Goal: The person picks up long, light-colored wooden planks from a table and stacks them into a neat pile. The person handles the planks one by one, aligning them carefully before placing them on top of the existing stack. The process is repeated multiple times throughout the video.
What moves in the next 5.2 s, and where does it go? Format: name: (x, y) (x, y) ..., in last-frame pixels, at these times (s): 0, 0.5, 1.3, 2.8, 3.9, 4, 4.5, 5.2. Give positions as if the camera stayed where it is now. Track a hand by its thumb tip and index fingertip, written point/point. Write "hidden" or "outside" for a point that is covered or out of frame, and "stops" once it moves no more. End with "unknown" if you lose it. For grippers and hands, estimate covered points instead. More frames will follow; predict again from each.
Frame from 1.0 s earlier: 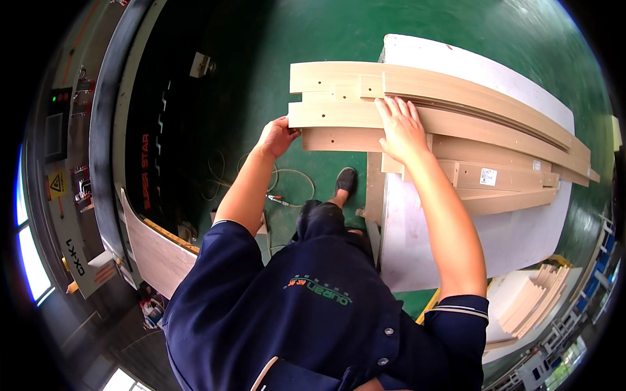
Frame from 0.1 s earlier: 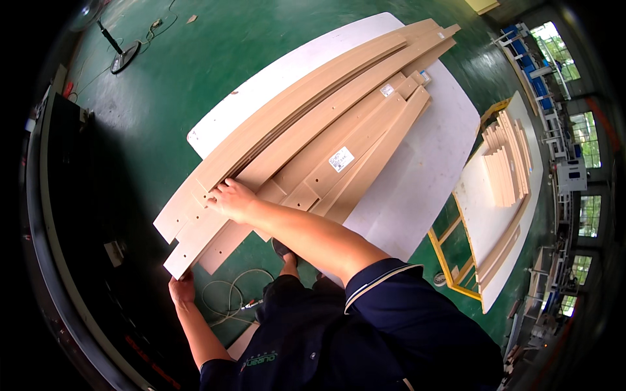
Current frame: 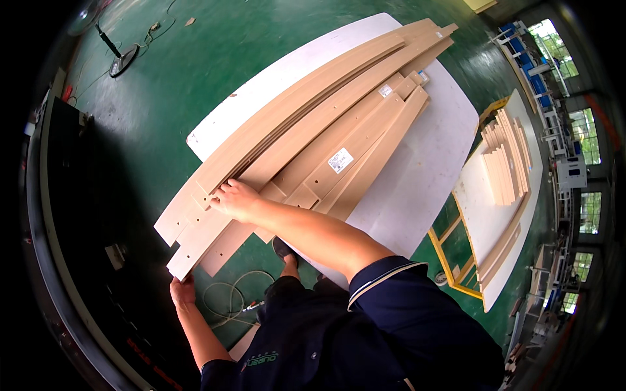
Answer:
long wooden plank with drilled holes: (301, 135) (284, 148) (280, 153) (281, 152) hidden hidden hidden hidden
shorter narrow wooden plank: (300, 93) (300, 93) (300, 93) (307, 89) (337, 92) (341, 96) (342, 98) (351, 96)
left hand: (176, 273)/(179, 265) (153, 297)/(157, 294) (162, 298)/(167, 293) (271, 146)/(257, 126) (268, 159)/(259, 136) (271, 169)/(261, 144) (278, 179)/(273, 154) (272, 181)/(271, 156)
right hand: (231, 209)/(214, 201) (228, 218)/(210, 208) (244, 205)/(221, 196) (350, 241)/(358, 230) (378, 285)/(383, 279) (378, 282)/(382, 275) (381, 277)/(385, 270) (379, 269)/(381, 261)

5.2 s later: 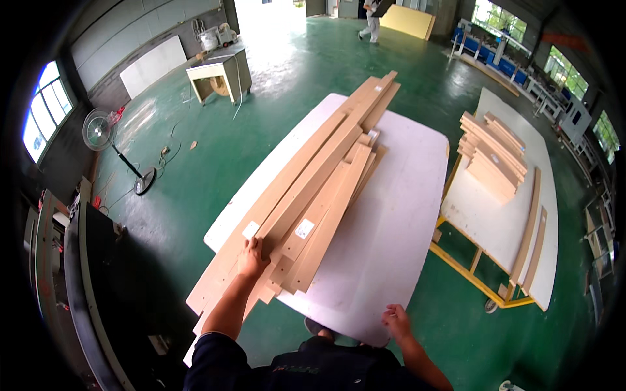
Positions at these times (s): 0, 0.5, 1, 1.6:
left hand: (268, 259)/(262, 240) (277, 262)/(267, 245) (277, 262)/(276, 249) (255, 269)/(252, 261)

